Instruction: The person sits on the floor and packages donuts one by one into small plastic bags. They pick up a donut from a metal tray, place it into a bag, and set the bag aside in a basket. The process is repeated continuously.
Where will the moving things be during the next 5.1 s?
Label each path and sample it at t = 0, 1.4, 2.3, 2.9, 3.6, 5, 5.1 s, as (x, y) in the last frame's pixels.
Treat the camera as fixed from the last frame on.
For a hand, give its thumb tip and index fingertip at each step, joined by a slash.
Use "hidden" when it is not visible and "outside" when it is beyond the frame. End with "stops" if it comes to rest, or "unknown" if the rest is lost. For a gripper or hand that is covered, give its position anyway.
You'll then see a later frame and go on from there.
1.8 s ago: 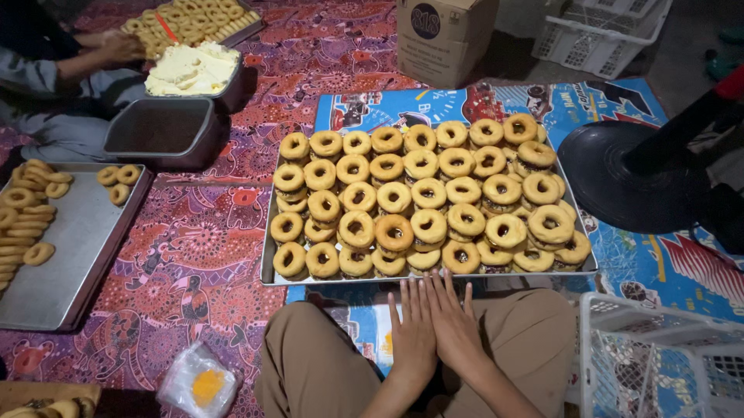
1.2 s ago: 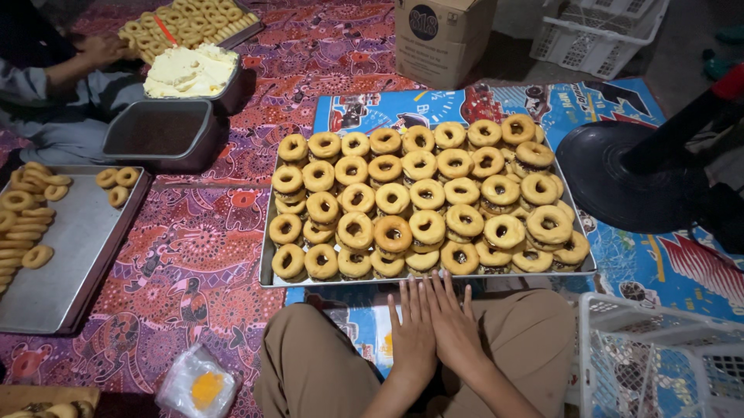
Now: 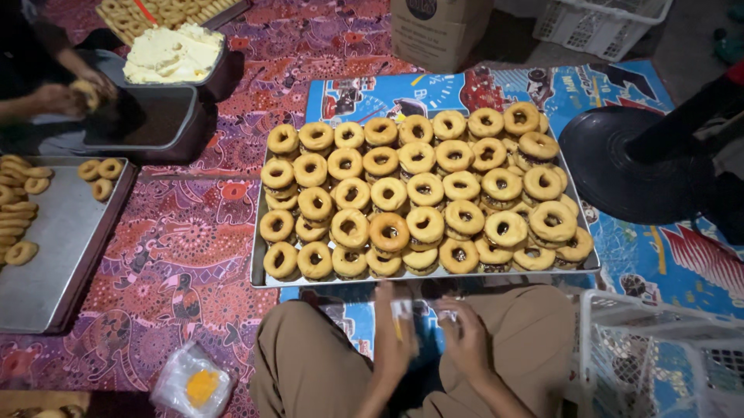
metal tray of donuts: (422, 200) (417, 177) stops
stack of plastic bags with yellow logo: (402, 322) (402, 322) (391, 337) (392, 322) (391, 333) (396, 326) (409, 323)
left hand: (403, 315)/(386, 288) (363, 257)/(356, 251) (374, 340)/(353, 336) (389, 335)/(371, 325) (381, 339)/(369, 327) (390, 330)/(375, 313) (398, 327)/(373, 308)
right hand: (441, 315)/(442, 301) (470, 252)/(475, 245) (408, 333)/(418, 327) (400, 338)/(412, 335) (394, 348)/(403, 334) (402, 333)/(409, 319) (411, 329)/(420, 320)

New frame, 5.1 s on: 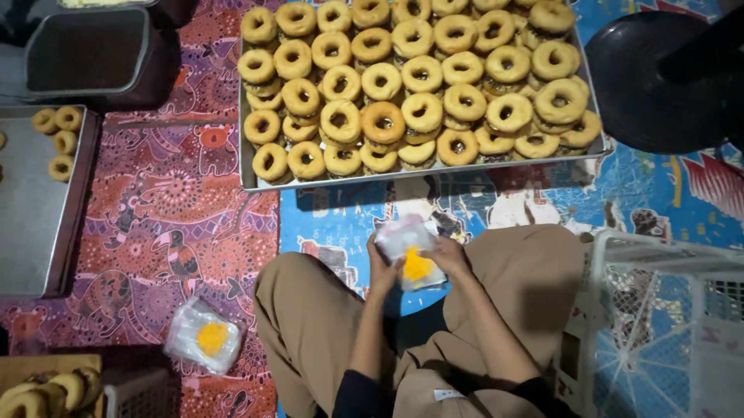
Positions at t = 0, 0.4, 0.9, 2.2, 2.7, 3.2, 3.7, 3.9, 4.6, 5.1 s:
stack of plastic bags with yellow logo: (410, 254) (430, 246) (427, 230) (415, 244) (421, 252) (408, 255) stops
sprinkled donut: (341, 120) (341, 120) (341, 120) (341, 120) (341, 120) (341, 120) (341, 120) (341, 120) (395, 182) (380, 254)
small clear plastic bag: hidden hidden hidden hidden hidden hidden (406, 249) (353, 243) (342, 217) (372, 240)
left hand: (401, 252)/(374, 235) (375, 166)/(380, 165) (392, 176)/(392, 171) (337, 187)/(321, 203) (328, 184)/(308, 195) (438, 265)/(439, 263) (412, 280)/(383, 240) (347, 230)/(355, 226) (312, 211)/(332, 203) (347, 237)/(357, 191)
right hand: (414, 254)/(424, 244) (429, 249)/(443, 237) (426, 241)/(456, 212) (416, 238)/(413, 233) (418, 245)/(418, 248) (448, 281)/(441, 273) (428, 265)/(422, 233) (361, 282)/(356, 266) (404, 199)/(448, 143) (397, 275)/(414, 218)

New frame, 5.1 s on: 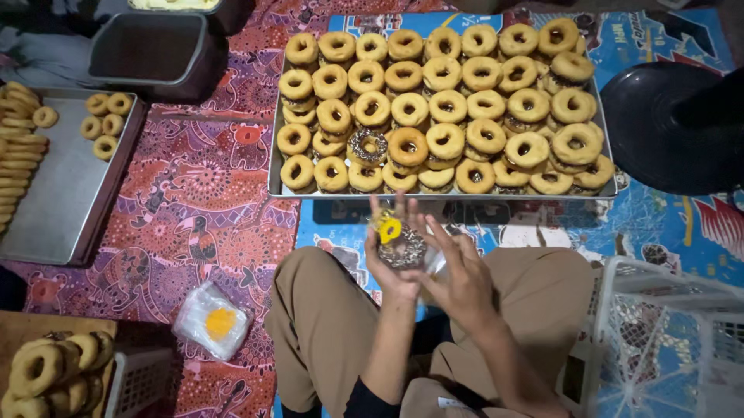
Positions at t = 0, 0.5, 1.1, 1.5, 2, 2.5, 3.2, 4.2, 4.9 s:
sprinkled donut: (402, 247) (450, 256) (461, 265) (392, 280) (346, 267) (373, 251) stops
small clear plastic bag: (394, 236) (443, 254) (459, 267) (393, 277) (347, 268) (373, 251) stops
small clear plastic bag: hidden hidden hidden hidden hidden (412, 251) (446, 258) (451, 261) (392, 213)
left hand: (371, 231)/(384, 191) (411, 242)/(409, 218) (457, 276)/(449, 267) (370, 237)/(370, 239) (329, 275)/(326, 281) (391, 231)/(406, 238) (436, 250)/(447, 260) (444, 259)/(447, 249) (362, 194)/(370, 187)
right hand: (414, 271)/(437, 217) (440, 258)/(455, 218) (460, 285)/(457, 279) (411, 268)/(402, 245) (391, 263)/(399, 245) (428, 278)/(420, 277) (449, 284)/(448, 274) (457, 287)/(456, 276) (399, 261)/(398, 209)

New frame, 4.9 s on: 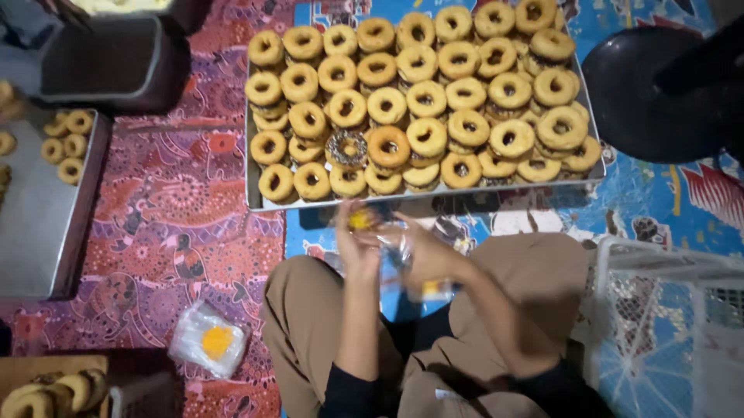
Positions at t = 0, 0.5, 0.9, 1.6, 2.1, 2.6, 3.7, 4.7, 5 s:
darker sprinkled donut: (387, 146) (386, 173) (393, 246) (422, 257) (452, 269) (371, 305) (357, 255) stops
sprinkled donut: (427, 136) (427, 136) (427, 136) (427, 136) (427, 136) (427, 136) (427, 136) (415, 155) (400, 263)
small clear plastic bag: (367, 224) (325, 225) (371, 238) (406, 261) (447, 277) (369, 300) (357, 255) stops
small clear plastic bag: hidden hidden hidden hidden hidden hidden (431, 267) (331, 226) (362, 236)
left hand: (335, 207)/(344, 198) (296, 225)/(311, 206) (339, 242)/(346, 201) (385, 248)/(410, 232) (442, 291)/(433, 292) (347, 251)/(346, 256) (426, 265)/(427, 269) (311, 224)/(319, 210) (345, 240)/(347, 212)
right hand: (377, 276)/(372, 222) (390, 187)/(399, 151) (393, 272)/(415, 245) (425, 281)/(420, 274) (448, 300)/(444, 285) (397, 297)/(383, 255) (430, 286)/(421, 272) (402, 176)/(419, 130) (403, 286)/(416, 252)

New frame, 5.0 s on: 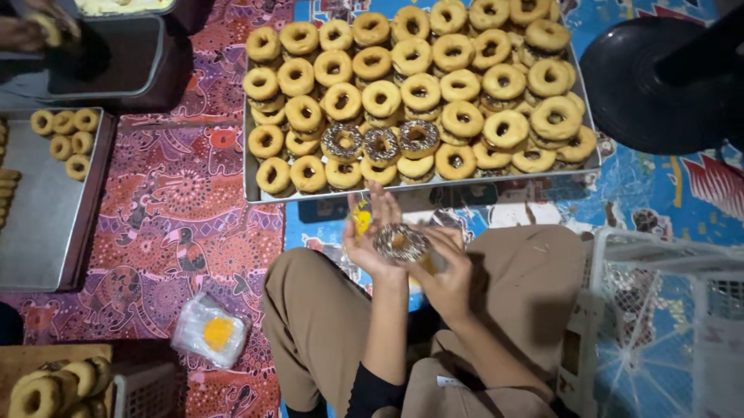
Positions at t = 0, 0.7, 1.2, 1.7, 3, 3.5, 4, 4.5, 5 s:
sprinkled donut: hidden hidden hidden hidden (476, 323) (651, 316) (588, 277) hidden hidden
darker sprinkled donut: (362, 240) (362, 240) (362, 240) (362, 240) (479, 303) (678, 314) (606, 277) hidden hidden
sprinkled donut: (401, 244) (413, 243) (437, 253) (369, 300) (477, 290) (683, 311) (610, 277) hidden hidden
small clear plastic bag: hidden hidden hidden hidden (477, 321) (655, 316) (591, 277) hidden hidden
small clear plastic bag: (362, 240) (362, 240) (362, 240) (362, 240) (480, 302) (680, 314) (607, 277) hidden hidden
small clear plastic bag: (365, 218) (405, 243) (437, 258) (368, 295) (478, 289) (689, 311) (613, 277) hidden hidden
white plastic basket: (667, 325) (667, 325) (667, 325) (667, 325) (667, 325) outside outside (652, 327) (652, 327)
left hand: (349, 222)/(351, 195) (377, 235)/(381, 210) (439, 281)/(432, 279) (346, 252)/(349, 247) (480, 326)/(450, 264) (600, 395)/(611, 370) (592, 406)/(606, 397) (442, 323)/(444, 316) (407, 291)/(409, 285)
right hand: (403, 265)/(416, 232) (409, 247)/(410, 235) (453, 285)/(446, 268) (463, 241)/(460, 217) (466, 319)/(484, 274) (637, 310)/(661, 306) (592, 276)/(630, 267) (576, 273)/(573, 269) (420, 252)/(421, 248)

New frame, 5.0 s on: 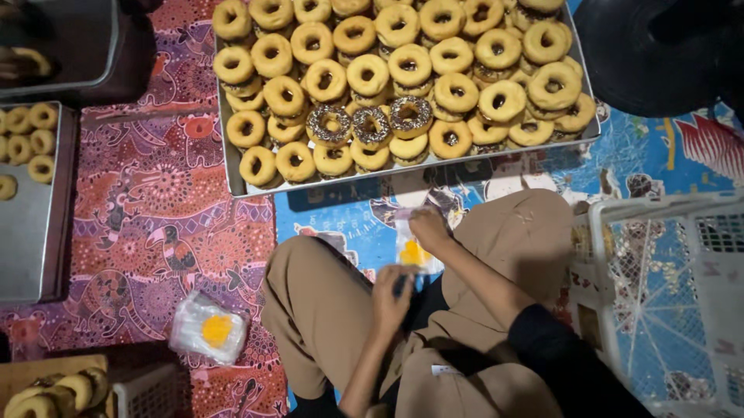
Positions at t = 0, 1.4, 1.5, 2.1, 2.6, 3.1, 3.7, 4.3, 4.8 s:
sprinkled donut: (456, 92) (366, 230) (352, 224) (386, 217) (431, 265) (452, 253) (419, 303) (319, 243) (361, 233)
small clear plastic bag: hidden (356, 228) (346, 222) (379, 219) (428, 262) (442, 262) (418, 296) (322, 245) (361, 233)
left hand: (407, 279)/(409, 273) (330, 224)/(339, 198) (323, 224)/(324, 190) (356, 237)/(358, 222) (411, 257)/(401, 256) (434, 273)/(421, 268) (403, 273)/(407, 262) (294, 258)/(295, 264) (349, 225)/(336, 231)
right hand: (416, 234)/(416, 231) (385, 246)/(393, 222) (379, 243)/(380, 225) (397, 213)/(399, 202) (445, 239)/(448, 219) (467, 263)/(448, 257) (416, 272)/(420, 259) (340, 251)/(341, 257) (409, 239)/(409, 224)

